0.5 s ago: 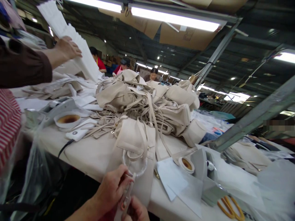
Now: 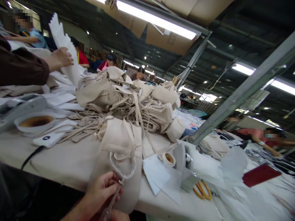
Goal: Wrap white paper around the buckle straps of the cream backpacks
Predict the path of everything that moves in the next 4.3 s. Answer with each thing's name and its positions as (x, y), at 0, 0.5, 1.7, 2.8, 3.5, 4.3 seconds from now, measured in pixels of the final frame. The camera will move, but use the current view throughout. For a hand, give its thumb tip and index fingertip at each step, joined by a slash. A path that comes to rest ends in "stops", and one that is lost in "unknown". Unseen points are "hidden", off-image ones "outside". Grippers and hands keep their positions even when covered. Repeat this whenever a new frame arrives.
cream backpack: (120, 153) (119, 152) (119, 159) (120, 158) (120, 156) (119, 160)
sheet of white wrapping paper: (169, 181) (169, 181) hidden outside outside outside
left hand: (124, 184)/(121, 184) (122, 177)/(122, 179) (121, 200)/(118, 197) (111, 207)/(115, 188) (102, 202)/(104, 189) outside

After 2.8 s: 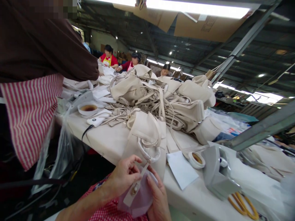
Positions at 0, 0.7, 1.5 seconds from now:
sheet of white wrapping paper: (139, 196) (132, 192) (138, 195)
left hand: (140, 177)/(142, 165) (133, 171)/(134, 163) (132, 198)/(130, 190)
right hand: (149, 175)/(148, 164) (143, 173)/(148, 164) (140, 176)/(147, 166)

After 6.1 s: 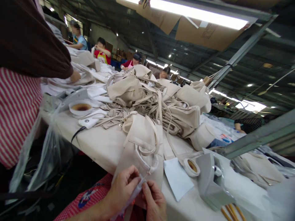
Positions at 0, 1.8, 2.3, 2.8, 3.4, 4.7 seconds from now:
sheet of white wrapping paper: (133, 196) hidden hidden (138, 191) (139, 193) (125, 212)
right hand: (144, 184)/(141, 185) (212, 199)/(208, 211) unknown

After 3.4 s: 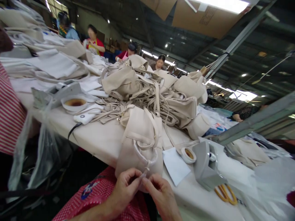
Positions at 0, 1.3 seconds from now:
sheet of white wrapping paper: (139, 182) (126, 200)
left hand: (145, 177)/(143, 183) (134, 190)/(127, 182)
right hand: (144, 178)/(148, 191) (133, 180)/(133, 175)

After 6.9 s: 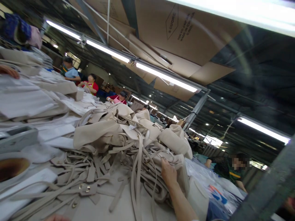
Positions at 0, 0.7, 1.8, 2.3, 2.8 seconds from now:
cream backpack: (171, 172) (185, 185) hidden hidden outside
right hand: (166, 166)/(160, 162) (174, 165)/(172, 168) unknown

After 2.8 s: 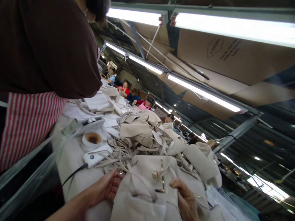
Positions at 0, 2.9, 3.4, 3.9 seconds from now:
cream backpack: (147, 189) (159, 201) (155, 207) (157, 209)
left hand: (119, 168)/(123, 180) outside outside outside
right hand: (173, 186)/(173, 189) outside unknown

